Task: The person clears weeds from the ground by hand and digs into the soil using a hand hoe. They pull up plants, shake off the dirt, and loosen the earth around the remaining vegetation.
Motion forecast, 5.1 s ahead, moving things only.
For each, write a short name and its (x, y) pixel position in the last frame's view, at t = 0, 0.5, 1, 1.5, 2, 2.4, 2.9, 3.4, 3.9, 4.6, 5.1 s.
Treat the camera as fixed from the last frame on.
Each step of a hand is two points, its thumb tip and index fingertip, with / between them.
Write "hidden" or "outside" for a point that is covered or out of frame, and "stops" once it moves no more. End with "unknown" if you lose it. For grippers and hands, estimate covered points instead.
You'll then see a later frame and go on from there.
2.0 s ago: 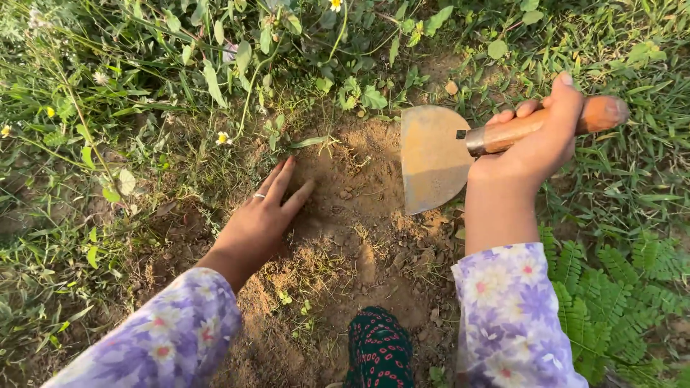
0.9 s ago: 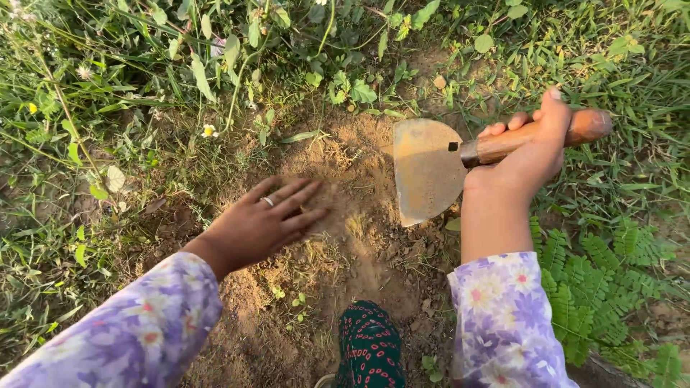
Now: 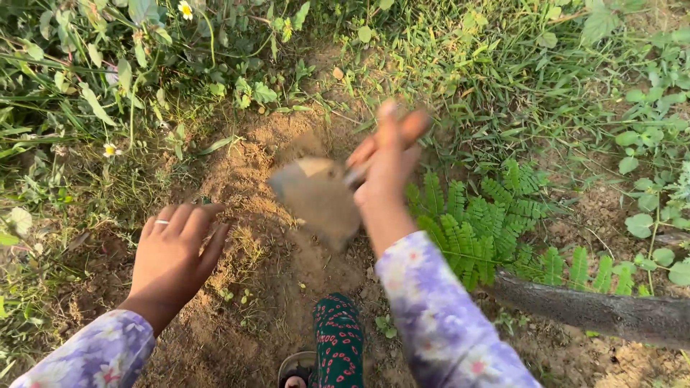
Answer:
hand hoe with wooden handle: (347, 179) (316, 212) (309, 223) (301, 234) (302, 238) (301, 243) (299, 245) (307, 234) (309, 234) (305, 224) (243, 193)
clump of small weeds with soil: (239, 264) hidden hidden hidden hidden hidden hidden hidden (231, 282) (236, 251) (226, 236)
left hand: (226, 231)/(215, 209) (259, 329)/(234, 272) (262, 315)/(223, 269) (262, 316)/(222, 268) (260, 317)/(220, 269) (264, 318)/(226, 269) (261, 318)/(228, 263) (262, 314)/(225, 260) (256, 308)/(221, 254) (228, 270)/(200, 234) (264, 253)/(201, 183)
right hand: (386, 112)/(389, 129) (337, 135)/(347, 150) (320, 155)/(335, 166) (305, 163)/(311, 176) (306, 167)/(317, 181) (299, 176)/(310, 192) (304, 183)/(319, 188) (311, 170)/(323, 186) (317, 174)/(325, 190) (344, 173)/(339, 195) (247, 138)/(275, 150)

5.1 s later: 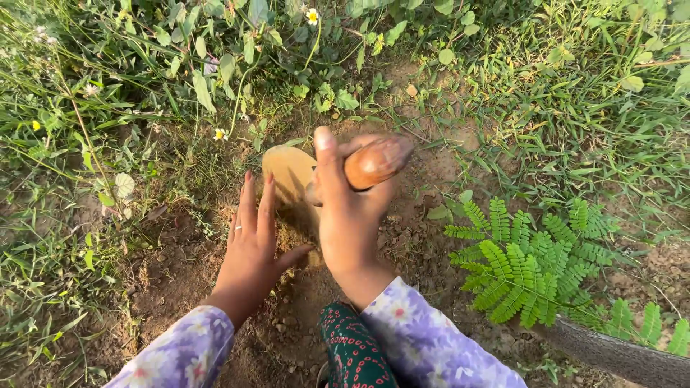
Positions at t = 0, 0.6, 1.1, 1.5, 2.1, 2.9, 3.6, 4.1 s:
hand hoe with wooden handle: (315, 190) (369, 177) (373, 185) (373, 187) (368, 187) (358, 188) stops
clump of small weeds with soil: (289, 228) (274, 217) (267, 205) (267, 205) (249, 205) (232, 183) hidden hidden
left hand: (311, 252)/(266, 176) (258, 217)/(265, 208) (299, 276)/(304, 248) (244, 254)/(263, 245) (306, 248)/(293, 191) (226, 188)/(235, 164) (296, 170)/(262, 147) (262, 185)/(230, 192)
right hand: (329, 140)/(350, 154) (394, 120)/(410, 136) (398, 130)/(411, 148) (398, 133)/(413, 148) (393, 131)/(406, 150) (376, 134)/(389, 150) (371, 135)/(382, 152) (377, 137)/(385, 156)

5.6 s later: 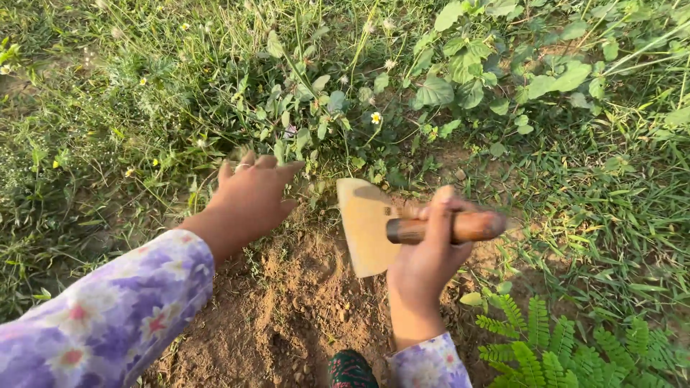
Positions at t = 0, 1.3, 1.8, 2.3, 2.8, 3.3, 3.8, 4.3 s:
hand hoe with wooden handle: (395, 230) (554, 272) (640, 328) (610, 241) (689, 223) outside outside outside
left hand: (293, 206)/(298, 161) (407, 270)/(455, 260) (423, 240)/(469, 224) (412, 186)/(462, 174) (489, 176)/(514, 165) (521, 273)/(612, 310) (577, 268)/(604, 290) (559, 254)/(592, 256)
right hand: (446, 196)/(449, 205) (651, 237)/(639, 248) outside outside outside outside outside outside

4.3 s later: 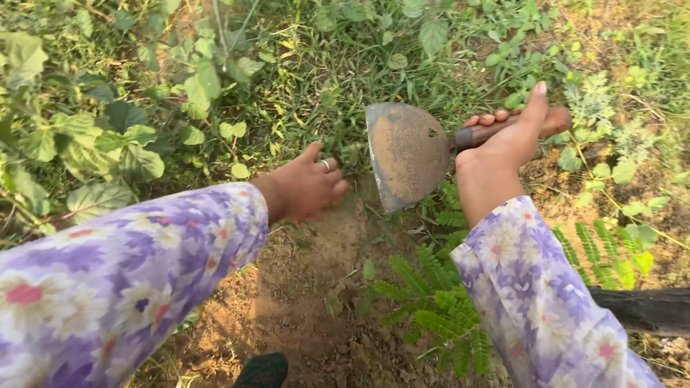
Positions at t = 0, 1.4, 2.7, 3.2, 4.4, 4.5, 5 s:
hand hoe with wooden handle: (455, 141) (377, 153) (308, 185) (261, 208) (298, 232) (337, 219) (355, 161)
left hand: (320, 212)/(337, 192) (250, 236)/(276, 180) (170, 216)/(182, 191) (170, 222)/(179, 197) (149, 246)/(171, 212) (144, 247)/(170, 212) (135, 265)/(176, 236)
right hand: (550, 87)/(520, 116) (440, 76)/(429, 109) (341, 138)/(342, 149) (297, 155)/(299, 168) (349, 186)/(353, 192) (378, 187)/(379, 194) (412, 123)/(416, 133)

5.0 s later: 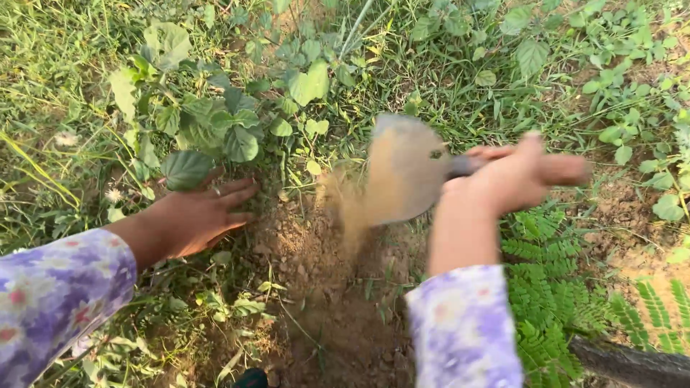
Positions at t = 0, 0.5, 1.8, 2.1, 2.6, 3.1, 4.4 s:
hand hoe with wooden handle: (453, 167) (448, 168) (387, 271) (328, 268) (339, 276) (324, 287) (451, 247)
left hand: (226, 232)/(263, 212) (188, 216)/(232, 196) (225, 271)/(239, 224) (226, 272)/(237, 222) (223, 268)/(232, 220) (231, 272)/(243, 221) (218, 294)/(232, 243)
right hand: (533, 136)/(534, 148) (524, 137)/(522, 143) (443, 230)/(455, 238) (377, 221)/(401, 229) (387, 235)/(405, 241) (366, 245)/(380, 249) (522, 221)/(519, 230)

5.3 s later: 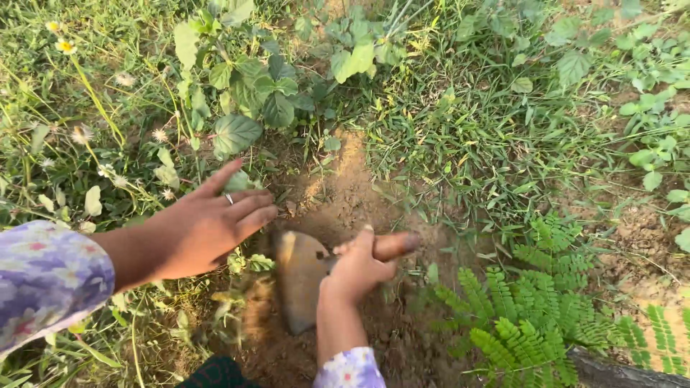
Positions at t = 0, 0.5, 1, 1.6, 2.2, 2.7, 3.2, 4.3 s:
hand hoe with wooden handle: (331, 262) (392, 236) (468, 193) (444, 206) (394, 225) (397, 235) stops
left hand: (225, 246)/(283, 210) (204, 252)/(271, 209) (185, 267)/(251, 225) (186, 256)/(252, 220) (195, 273)/(256, 223) outside/(309, 332) (171, 337)/(239, 311) (176, 238)/(213, 210)
right hand: (368, 228)/(393, 236) (458, 197)/(464, 206) (525, 162)/(527, 170) (508, 185)/(512, 190) (439, 189)/(444, 197) (429, 193)/(456, 199) (421, 194)/(446, 198) (426, 196)/(459, 194)

